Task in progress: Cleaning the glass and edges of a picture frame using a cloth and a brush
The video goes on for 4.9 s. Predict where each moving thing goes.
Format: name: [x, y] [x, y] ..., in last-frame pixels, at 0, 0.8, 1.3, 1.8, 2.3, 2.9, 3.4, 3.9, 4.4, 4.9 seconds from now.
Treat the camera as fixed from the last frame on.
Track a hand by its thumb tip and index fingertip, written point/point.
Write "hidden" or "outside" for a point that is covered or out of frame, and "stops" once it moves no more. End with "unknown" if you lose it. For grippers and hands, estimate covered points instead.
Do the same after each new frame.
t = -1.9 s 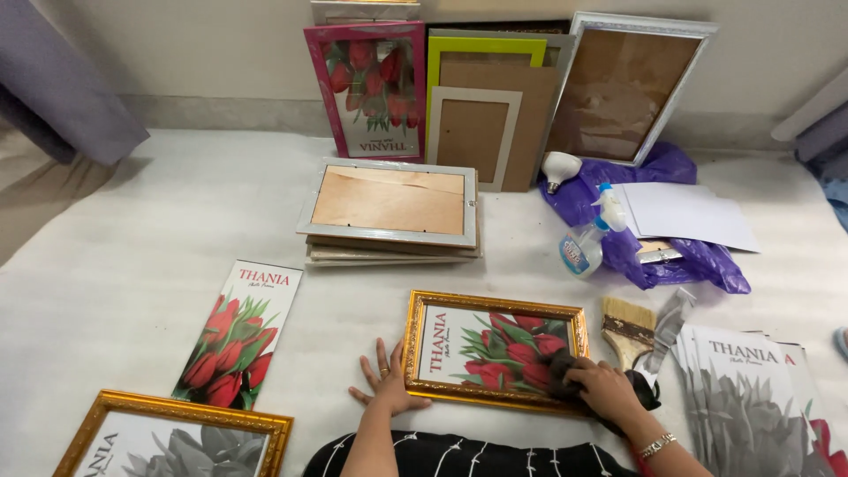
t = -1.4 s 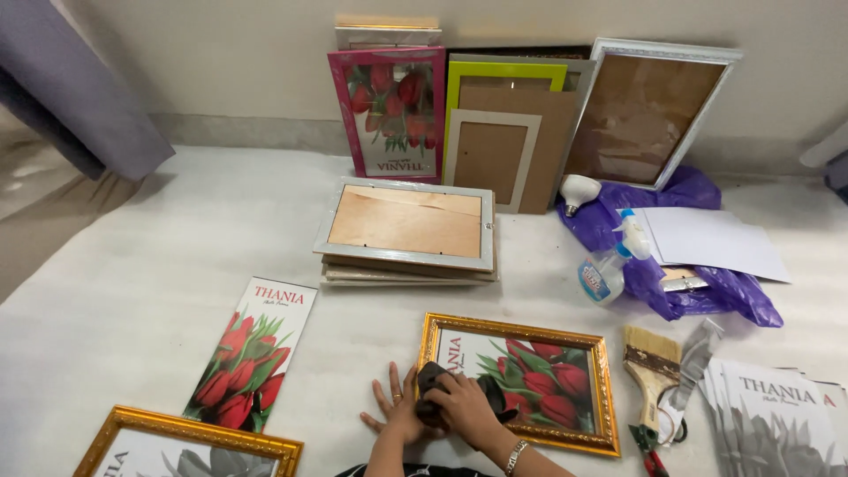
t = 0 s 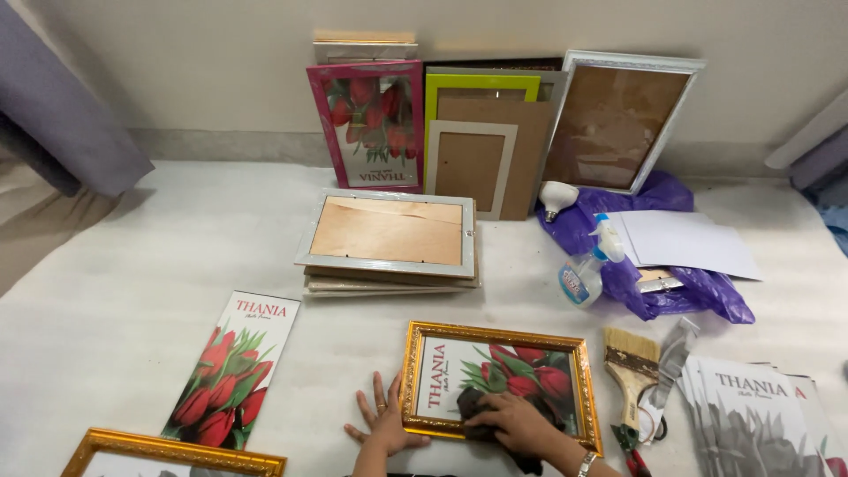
dark cleaning cloth: [482, 413] [539, 396] [561, 418] [570, 363] [565, 367] [448, 354] [562, 375] [438, 373] [555, 400] [452, 402]
right hand: [499, 430]/[471, 423] [551, 406]/[532, 394] [568, 430]/[548, 414] [574, 371]/[567, 346] [571, 375]/[563, 357] [443, 362]/[434, 329] [569, 391]/[558, 365] [433, 390]/[418, 370] [552, 409]/[540, 396] [458, 418]/[440, 411]

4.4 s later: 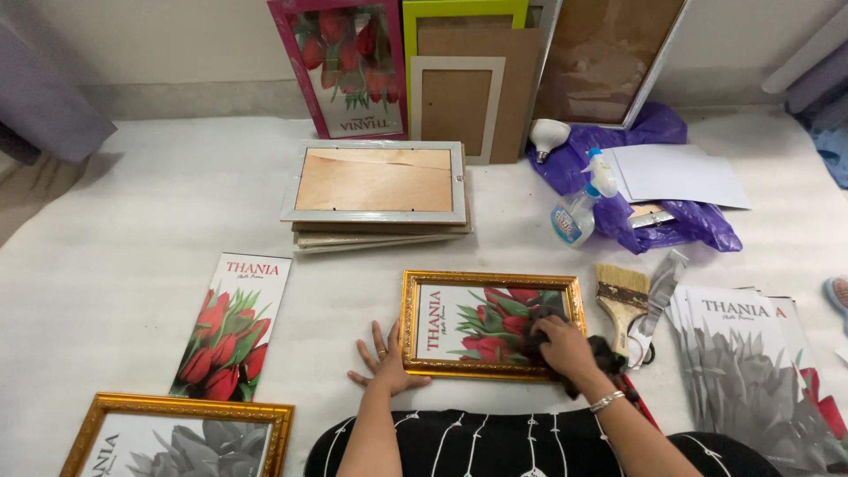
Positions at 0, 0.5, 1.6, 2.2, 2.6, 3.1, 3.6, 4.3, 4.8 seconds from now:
dark cleaning cloth: [551, 337] [452, 346] [537, 343] [432, 328] [560, 322] [437, 326] [505, 297] [438, 300] [563, 330]
right hand: [548, 345]/[536, 334] [458, 360]/[440, 355] [531, 358]/[523, 345] [417, 343]/[407, 324] [557, 323]/[559, 301] [429, 342]/[416, 326] [499, 302]/[491, 282] [421, 310]/[418, 284] [548, 328]/[556, 310]

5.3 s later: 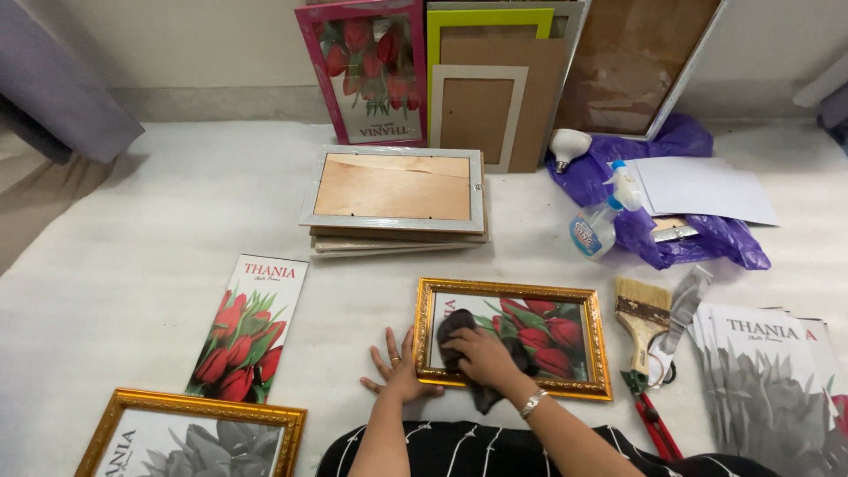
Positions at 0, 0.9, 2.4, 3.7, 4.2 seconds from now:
dark cleaning cloth: [466, 342] [450, 348] [546, 356] [456, 331] [516, 332]
right hand: [465, 359]/[448, 347] [452, 370]/[433, 356] [535, 370]/[527, 365] [451, 333]/[447, 308] [518, 318]/[530, 305]

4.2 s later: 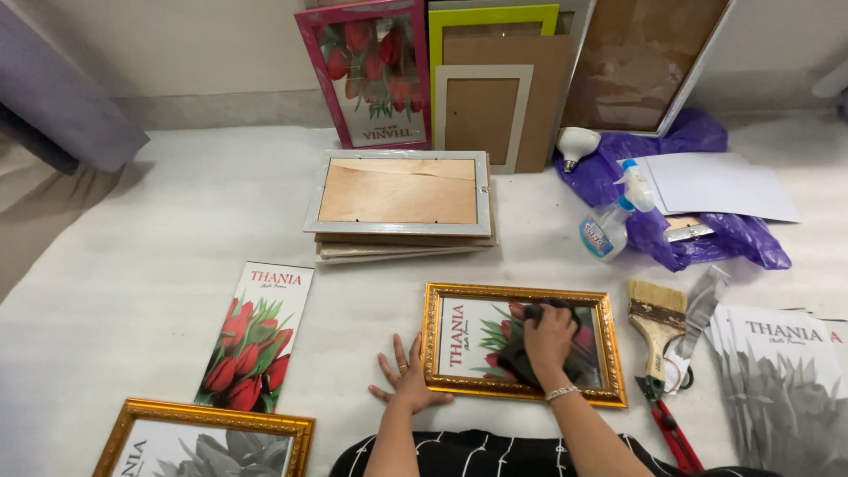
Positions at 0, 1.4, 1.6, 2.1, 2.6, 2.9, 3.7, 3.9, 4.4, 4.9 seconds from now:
dark cleaning cloth: [530, 337] [465, 308] [464, 346] [486, 311] [518, 332] [522, 334] [581, 369] [608, 375] [616, 386] [594, 335]
right hand: [532, 322]/[544, 308] [458, 313]/[449, 293] [460, 365]/[444, 349] [479, 317]/[466, 298] [520, 335]/[503, 323] [527, 339]/[507, 323] [580, 365]/[558, 354] [603, 362]/[581, 348] [616, 389]/[597, 368] [600, 308]/[609, 296]

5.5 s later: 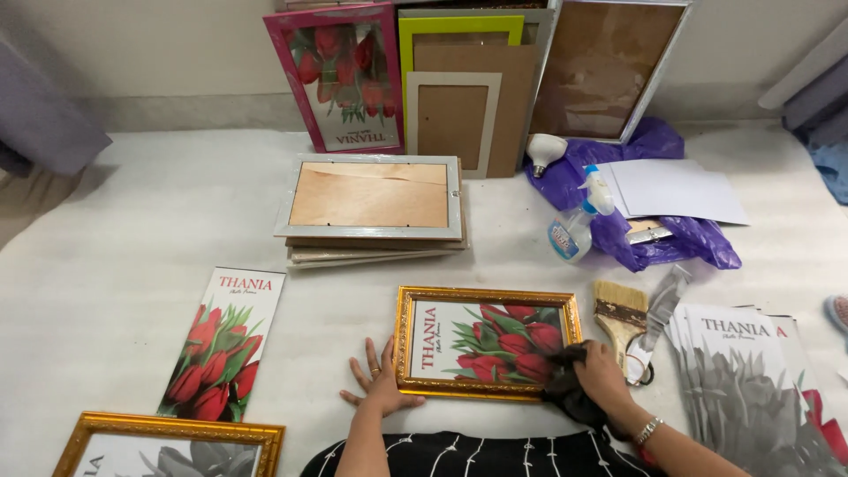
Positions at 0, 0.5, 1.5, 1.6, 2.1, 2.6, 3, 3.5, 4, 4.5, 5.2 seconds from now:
dark cleaning cloth: [570, 379] [527, 308] [422, 358] [424, 353] [423, 309] [473, 372] [534, 381] [474, 371] [586, 395] [564, 397] [574, 386]
left hand: [425, 401]/[388, 339] [425, 403]/[387, 339] [412, 370]/[391, 337] [408, 390]/[391, 335] [424, 404]/[389, 340] [426, 403]/[389, 339] [424, 406]/[388, 339] [404, 402]/[394, 356] [401, 379]/[388, 357] [408, 366]/[387, 357] [411, 354]/[410, 366]
right hand: [579, 362]/[586, 347] [508, 305]/[506, 287] [409, 380]/[401, 365] [409, 368]/[401, 348] [407, 319]/[403, 308] [469, 397]/[451, 391] [526, 406]/[510, 394] [465, 388]/[453, 388] [589, 369]/[590, 351] [563, 380]/[571, 356] [579, 359]/[596, 349]

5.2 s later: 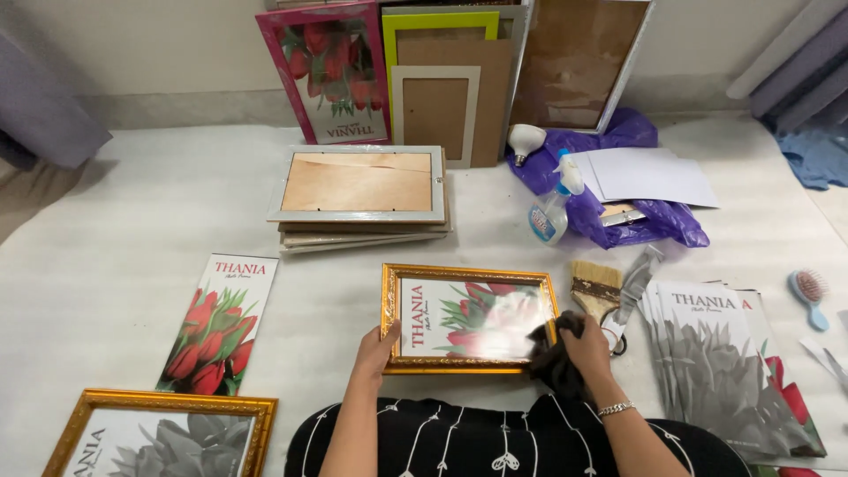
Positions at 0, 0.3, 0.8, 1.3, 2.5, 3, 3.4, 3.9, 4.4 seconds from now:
dark cleaning cloth: [556, 355] [549, 348] [536, 306] [439, 281] [417, 331] [417, 301] [507, 349] [430, 348] [566, 362]
left hand: [402, 321]/[401, 334] [394, 325]/[401, 337] [398, 315]/[405, 326] [384, 310]/[405, 328] [354, 318]/[407, 316] [367, 315]/[402, 317] [377, 315]/[405, 325] [388, 317]/[401, 333] [397, 316]/[402, 327]
right hand: [561, 329]/[577, 320] [544, 342]/[562, 325] [536, 282]/[543, 273] [427, 276]/[423, 260] [397, 359]/[391, 331] [385, 314]/[385, 298] [518, 378]/[497, 369] [420, 387]/[405, 368] [577, 343]/[590, 329]

